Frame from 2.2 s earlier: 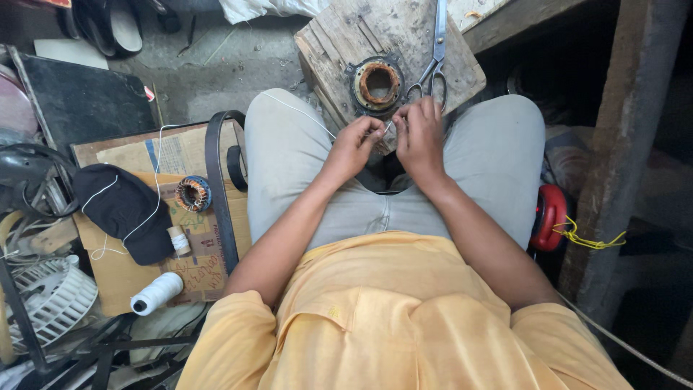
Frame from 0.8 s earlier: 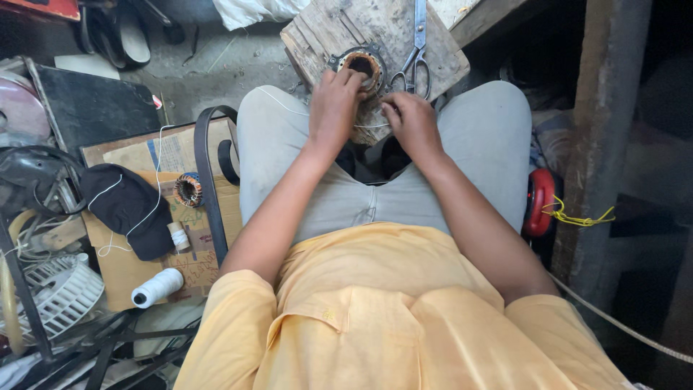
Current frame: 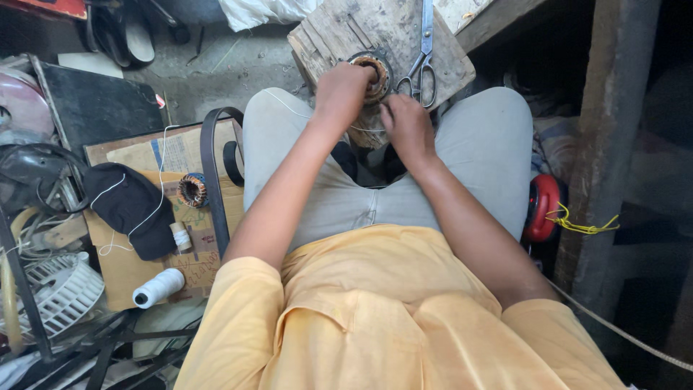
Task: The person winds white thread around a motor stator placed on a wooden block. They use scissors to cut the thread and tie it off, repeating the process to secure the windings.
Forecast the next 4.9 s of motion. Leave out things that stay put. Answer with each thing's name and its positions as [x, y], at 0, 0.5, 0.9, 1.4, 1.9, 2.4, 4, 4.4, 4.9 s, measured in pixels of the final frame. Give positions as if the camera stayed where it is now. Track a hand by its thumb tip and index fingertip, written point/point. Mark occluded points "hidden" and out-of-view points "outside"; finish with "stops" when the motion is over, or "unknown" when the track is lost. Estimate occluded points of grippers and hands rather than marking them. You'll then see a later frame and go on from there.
white thread: [366, 130] [363, 131] [363, 129] [365, 129] [365, 128] [362, 127] [337, 91] [366, 99] [354, 101]
left hand: [363, 83]/[370, 81] [365, 84]/[371, 84] [366, 82]/[370, 83] [366, 81]/[370, 83] [366, 83]/[373, 81] [373, 76]/[372, 72] outside [373, 80]/[376, 73] [362, 38]/[362, 34]
right hand: [383, 107]/[388, 106] [383, 105]/[389, 104] [379, 102]/[390, 102] [382, 98]/[388, 100] [381, 97]/[388, 96] [377, 103]/[391, 88] [406, 84]/[389, 92] [406, 83]/[383, 91] [403, 85]/[386, 97]

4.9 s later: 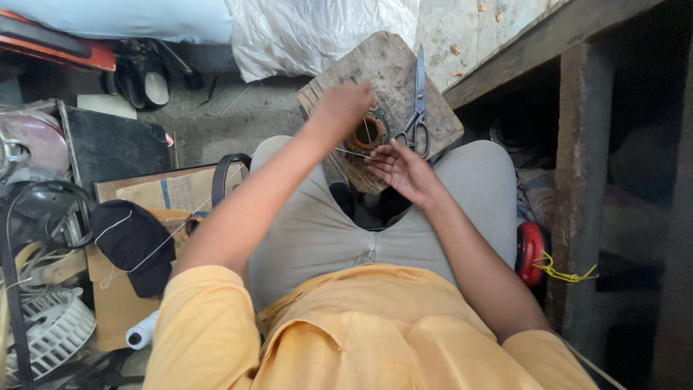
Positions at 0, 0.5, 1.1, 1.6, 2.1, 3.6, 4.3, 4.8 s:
white thread: [353, 153] [341, 144] [360, 165] [348, 169] [362, 136] [358, 141] [367, 133] [379, 171]
left hand: [362, 101]/[361, 98] outside [360, 131]/[365, 131] [311, 42]/[322, 33] unknown
right hand: [397, 142]/[381, 151] [402, 134]/[394, 145] [403, 133]/[379, 141] [396, 140]/[383, 150] [401, 140]/[387, 143] [378, 159]/[379, 162] [384, 154]/[387, 156] [388, 151]/[385, 149]

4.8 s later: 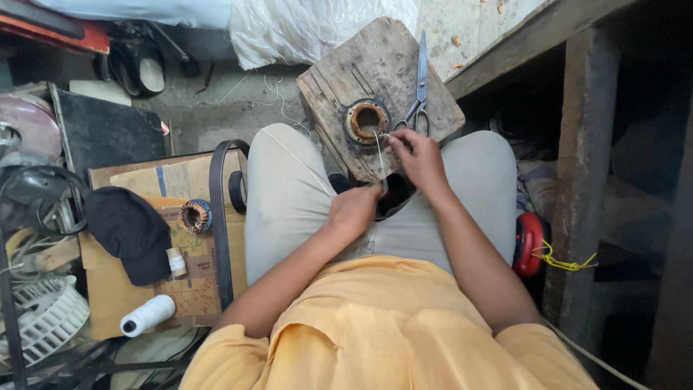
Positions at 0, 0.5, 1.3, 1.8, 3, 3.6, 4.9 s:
white thread: [381, 160] [374, 137] [374, 140] [368, 145] [335, 195] [359, 151] [366, 128]
left hand: [371, 199]/[377, 192] [379, 149]/[359, 141] [376, 152]/[350, 111] [348, 147]/[343, 109] [372, 116]/[374, 122] [346, 167]/[352, 165] [365, 130]/[361, 134]
right hand: [390, 139]/[388, 137] [388, 144]/[390, 140] [382, 148]/[385, 145] [377, 154]/[377, 147] [368, 153]/[368, 147] [372, 147]/[376, 143] [373, 140]/[374, 133]

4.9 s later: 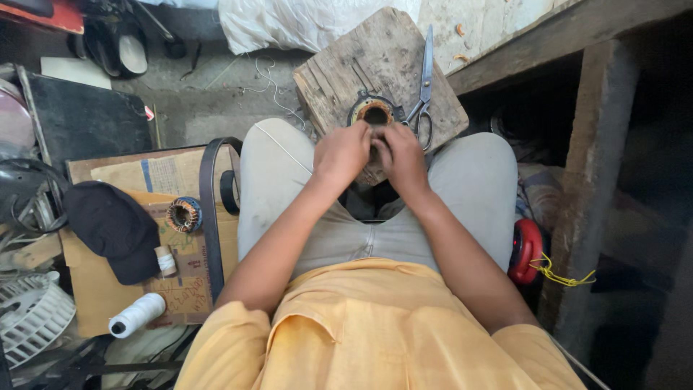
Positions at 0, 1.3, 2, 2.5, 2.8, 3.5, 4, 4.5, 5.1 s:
white thread: [369, 128] [365, 132] [380, 132] [369, 124] [370, 140] [367, 140] [363, 144] [368, 147] [356, 141]
left hand: [368, 130]/[364, 133] [356, 113]/[351, 115] [402, 123]/[401, 116] [381, 101]/[372, 98] [367, 134]/[365, 131] [358, 160]/[360, 158] [362, 150]/[353, 148] [362, 121]/[368, 113] [364, 138]/[362, 131]
right hand: [376, 142]/[378, 134] [377, 154]/[380, 147] [374, 153]/[376, 146] [374, 149]/[377, 143] [375, 148]/[379, 140] [374, 149]/[378, 144] [373, 150]/[380, 145] [370, 153]/[374, 147] [373, 135]/[374, 130]

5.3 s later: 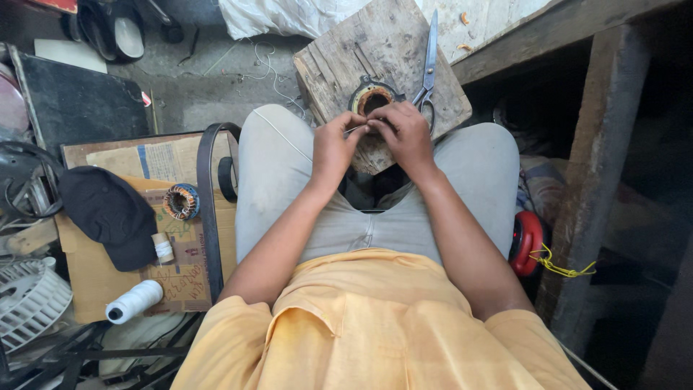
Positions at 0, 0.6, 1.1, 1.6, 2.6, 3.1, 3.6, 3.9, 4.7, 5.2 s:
left hand: [366, 126]/[362, 119] [366, 123]/[360, 117] [364, 128]/[363, 122] [365, 126]/[365, 124] [363, 135]/[361, 138] [361, 125]/[366, 121] stops
right hand: [374, 121]/[374, 116] [374, 125]/[381, 98] [376, 124]/[379, 110] [374, 121]/[383, 101] [374, 109]/[380, 106] [371, 129]/[371, 120] [370, 117]/[369, 108] [371, 121]/[372, 103] [369, 123]/[379, 105] [375, 119]/[377, 109]

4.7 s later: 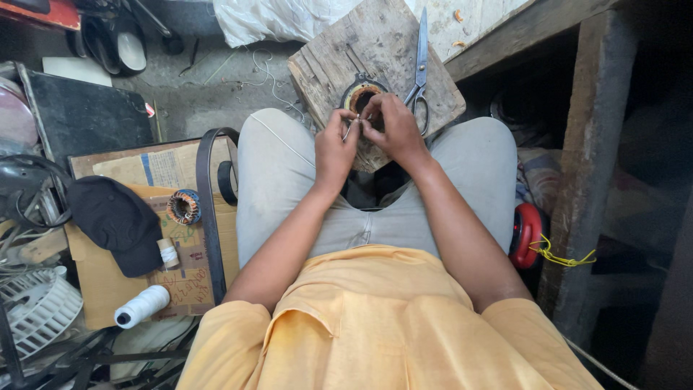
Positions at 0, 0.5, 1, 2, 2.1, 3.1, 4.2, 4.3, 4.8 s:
white thread: [352, 126] [358, 120] [358, 119] [361, 120] [362, 117] [326, 164] [358, 194] [350, 185] [351, 131]
left hand: [357, 121]/[353, 118] [356, 121]/[359, 118] [356, 122]/[359, 122] [357, 129]/[356, 130] [354, 126]/[352, 126] [336, 100]/[318, 79] [315, 96]/[336, 108] [279, 77]/[296, 80] [350, 130]/[373, 123]
right hand: [364, 122]/[372, 103] [369, 117]/[370, 107] [366, 118]/[372, 103] [367, 111]/[370, 95] [372, 110]/[374, 87] [328, 218]/[325, 197] [395, 267]/[392, 273] [391, 243]/[388, 234] [362, 169]/[365, 162]

